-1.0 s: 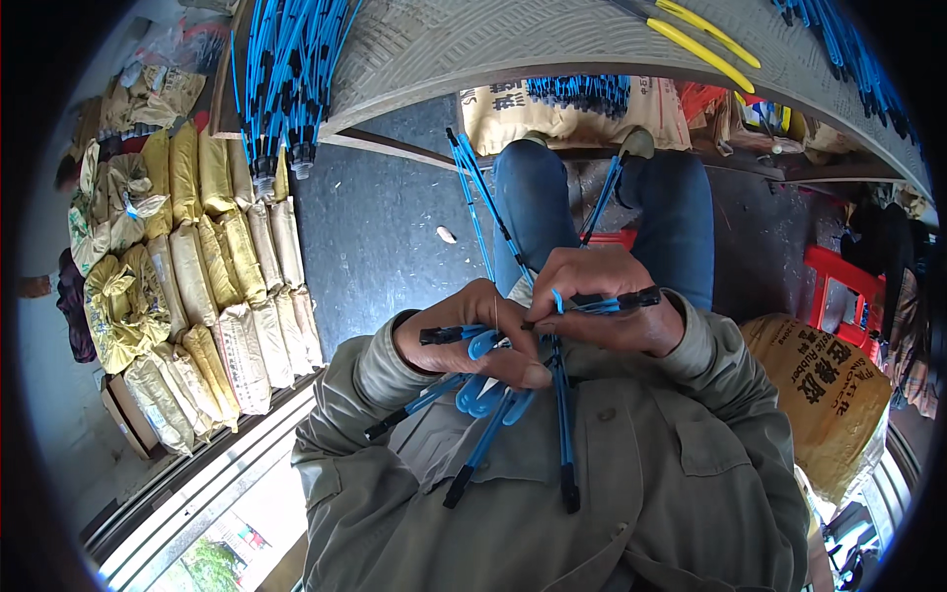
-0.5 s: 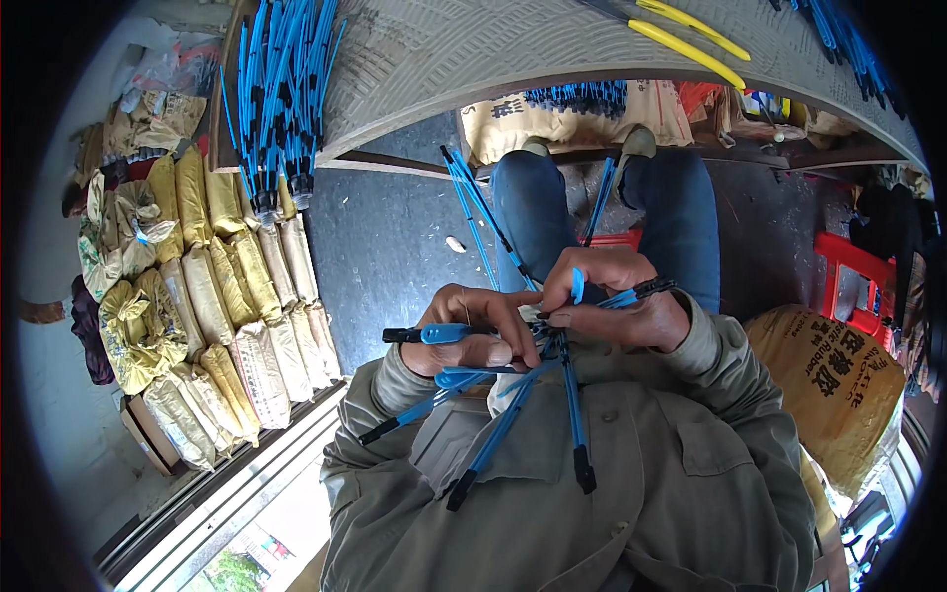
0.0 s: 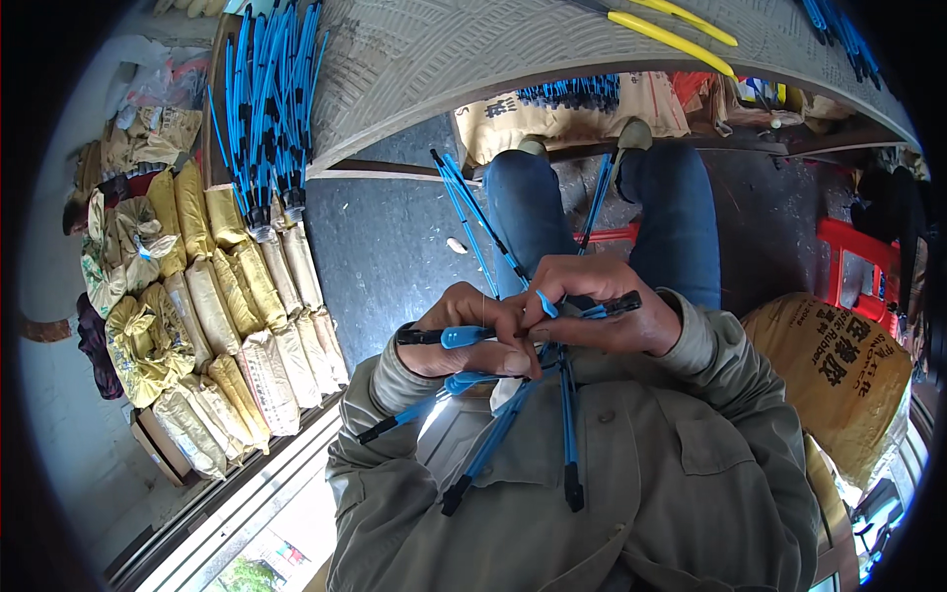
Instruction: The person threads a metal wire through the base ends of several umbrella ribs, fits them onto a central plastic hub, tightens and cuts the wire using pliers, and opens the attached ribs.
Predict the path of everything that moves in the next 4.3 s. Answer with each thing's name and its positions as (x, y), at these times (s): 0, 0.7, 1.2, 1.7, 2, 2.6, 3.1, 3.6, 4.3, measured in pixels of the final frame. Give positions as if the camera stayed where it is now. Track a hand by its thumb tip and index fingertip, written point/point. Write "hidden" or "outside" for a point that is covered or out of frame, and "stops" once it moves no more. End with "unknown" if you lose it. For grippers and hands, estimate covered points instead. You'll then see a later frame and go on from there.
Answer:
blue umbrella rib assembly with hub and wire: (530, 343) (542, 342) (530, 340) (530, 353) (523, 339) (505, 359) (508, 378) (513, 375) (517, 359)
left hand: (509, 374)/(511, 364) (523, 362)/(498, 338) (495, 330)/(489, 315) (539, 359)/(526, 323) (522, 344)/(522, 303) (420, 407)/(442, 399) (499, 404)/(514, 394) (492, 375)/(503, 376) (495, 346)/(495, 357)
right hand: (543, 339)/(538, 322) (552, 350)/(545, 323) (545, 352)/(539, 328) (535, 329)/(540, 333) (523, 294)/(527, 297) (611, 210)/(599, 211) (534, 354)/(525, 333) (534, 359)/(531, 339) (533, 343)/(527, 326)

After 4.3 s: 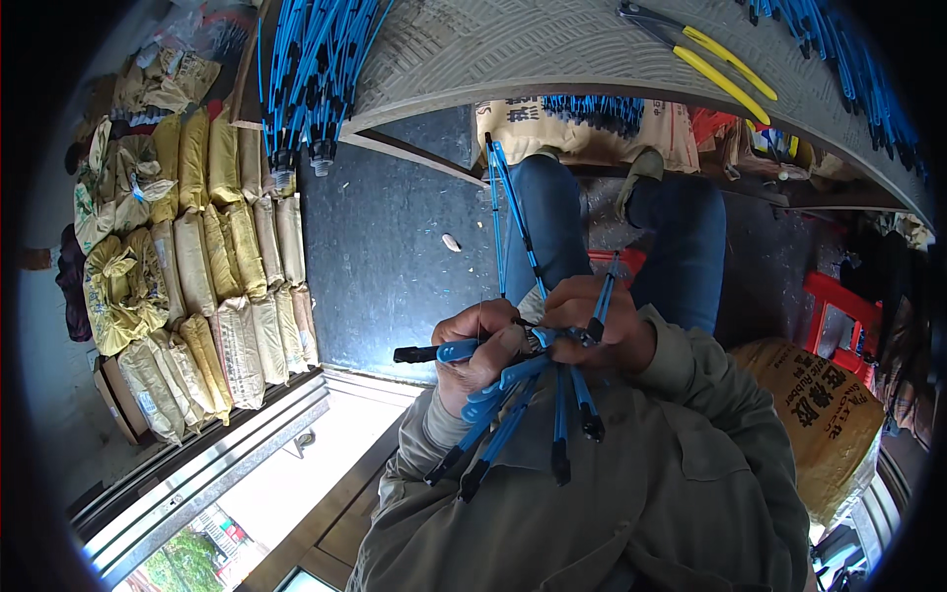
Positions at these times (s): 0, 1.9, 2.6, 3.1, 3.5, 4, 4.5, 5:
blue umbrella rib assembly with hub and wire: (533, 352) (543, 367) (540, 350) (520, 408) (520, 412) (534, 402) (540, 396) (546, 382)
left hand: (514, 336)/(512, 347) (557, 416)/(541, 354) (513, 374)/(504, 346) (496, 450)/(509, 424) (499, 470)/(512, 449) (519, 445)/(534, 419) (527, 433)/(539, 395) (553, 414)/(550, 368)
right hand: (548, 340)/(547, 321) (555, 395)/(548, 351) (719, 381)/(738, 268) (508, 217)/(517, 185) (480, 199)/(473, 181) (551, 353)/(539, 330) (547, 367)/(534, 329) (571, 406)/(560, 365)

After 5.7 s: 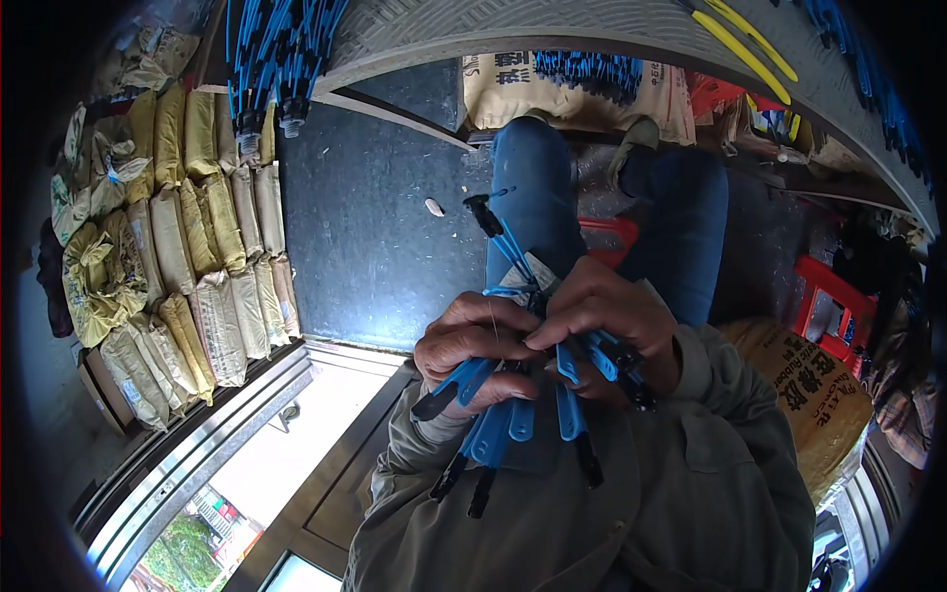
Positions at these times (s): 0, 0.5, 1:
blue umbrella rib assembly with hub and wire: (536, 363) (541, 359) (555, 325)
left hand: (535, 403)/(523, 354) (538, 394)/(533, 351) (554, 326)/(540, 304)
right hand: (559, 386)/(538, 347) (560, 349)/(565, 276) (570, 322)/(573, 302)

